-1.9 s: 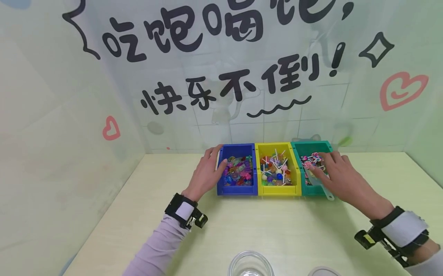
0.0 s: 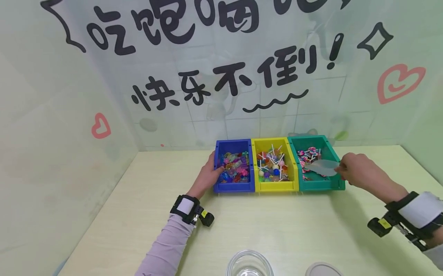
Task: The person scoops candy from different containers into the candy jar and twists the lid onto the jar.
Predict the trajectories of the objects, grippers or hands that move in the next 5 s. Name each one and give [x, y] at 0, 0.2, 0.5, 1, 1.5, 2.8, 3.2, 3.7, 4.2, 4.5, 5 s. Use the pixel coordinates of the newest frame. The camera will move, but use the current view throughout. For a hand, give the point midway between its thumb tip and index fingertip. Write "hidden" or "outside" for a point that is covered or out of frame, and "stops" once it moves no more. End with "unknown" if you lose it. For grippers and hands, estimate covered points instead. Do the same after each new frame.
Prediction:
translucent plastic scoop: [324, 168] [329, 171] [328, 174] [308, 164] [310, 161] [308, 160] [310, 159] [313, 159] [321, 157] [325, 156] [321, 168]
scoopful of swirl lollipops: hidden hidden hidden hidden hidden hidden [305, 157] [308, 156] [314, 153] [316, 154] [308, 163]
left hand: [217, 157] [217, 157] [217, 157] [216, 158] [215, 159] [215, 159] [215, 160] [216, 159] [212, 154] [207, 152] [213, 171]
right hand: [332, 173] [335, 176] [331, 176] [309, 169] [307, 169] [301, 167] [309, 167] [313, 168] [322, 168] [328, 169] [334, 184]

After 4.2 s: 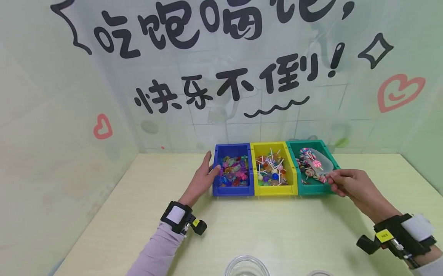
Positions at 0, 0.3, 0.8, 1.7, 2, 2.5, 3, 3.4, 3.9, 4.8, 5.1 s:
translucent plastic scoop: [320, 163] [323, 163] [320, 175] [284, 251] [282, 265] [279, 267] [275, 267] [271, 271] [275, 263] [284, 177] [291, 175]
scoopful of swirl lollipops: [313, 159] [315, 160] [307, 169] [269, 252] [267, 270] [264, 271] [254, 274] hidden hidden hidden hidden
left hand: [212, 157] [207, 155] [213, 175] [243, 257] [247, 266] [247, 267] [247, 265] [247, 265] [241, 257] [206, 162] [211, 157]
right hand: [321, 174] [327, 176] [332, 191] [314, 254] [310, 260] [303, 262] [295, 265] outside [297, 263] [302, 187] [299, 182]

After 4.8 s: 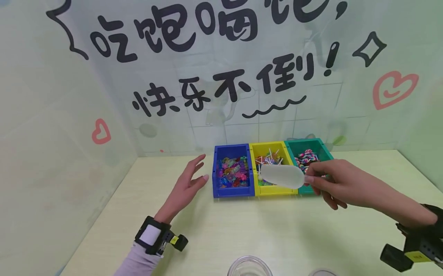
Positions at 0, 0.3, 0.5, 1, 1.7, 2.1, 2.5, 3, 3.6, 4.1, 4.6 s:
translucent plastic scoop: [284, 176] [290, 174] [292, 175] [286, 175] [281, 176] [270, 176] [263, 166] [264, 166] [265, 167] [266, 166] [272, 163]
left hand: [205, 164] [211, 158] [213, 158] [215, 162] stops
right hand: [302, 186] [299, 181] [300, 181] [284, 171] [283, 170] [272, 174] [257, 170] unknown

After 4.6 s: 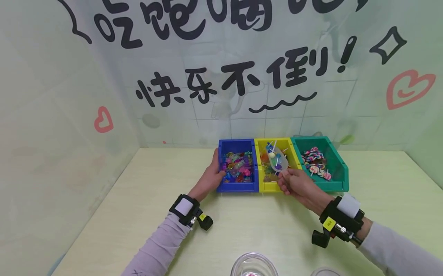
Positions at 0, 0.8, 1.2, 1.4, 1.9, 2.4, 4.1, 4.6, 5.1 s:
translucent plastic scoop: [278, 160] [281, 161] [285, 161] [287, 161] [298, 183] [295, 255] hidden [289, 258] [275, 171]
scoopful of ball lollipops: [275, 156] [278, 158] [280, 157] [282, 157] [287, 180] [284, 253] [247, 275] stops
left hand: [218, 158] [215, 153] [215, 151] [219, 151] [226, 170] [243, 217] [251, 262] [242, 246] [217, 170]
right hand: [275, 173] [281, 174] [285, 176] [289, 178] [317, 206] [327, 252] unknown

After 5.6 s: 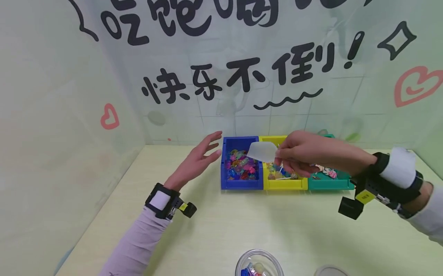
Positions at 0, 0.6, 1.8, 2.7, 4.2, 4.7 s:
translucent plastic scoop: [264, 152] [256, 170] [235, 159] [234, 158] [249, 150] [268, 160]
scoopful of colorful translucent candies: hidden hidden [235, 154] [234, 154] [248, 148] [265, 157]
left hand: [219, 141] [222, 150] [223, 154] [222, 155] [217, 155] [220, 166]
right hand: [272, 163] [259, 174] [232, 165] [232, 169] [250, 166] [272, 178]

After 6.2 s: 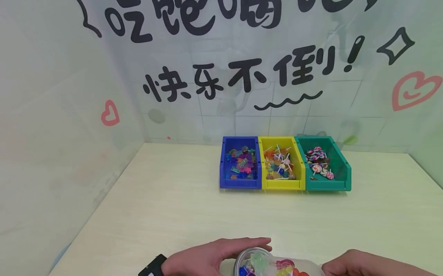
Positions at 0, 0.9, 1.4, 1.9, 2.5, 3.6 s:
translucent plastic scoop: hidden [289, 266] [287, 267] [288, 257] [314, 166] [321, 171]
scoopful of colorful translucent candies: hidden [263, 266] [252, 266] stops
left hand: [254, 255] [254, 257] [254, 256] [252, 244] [219, 160] [222, 158]

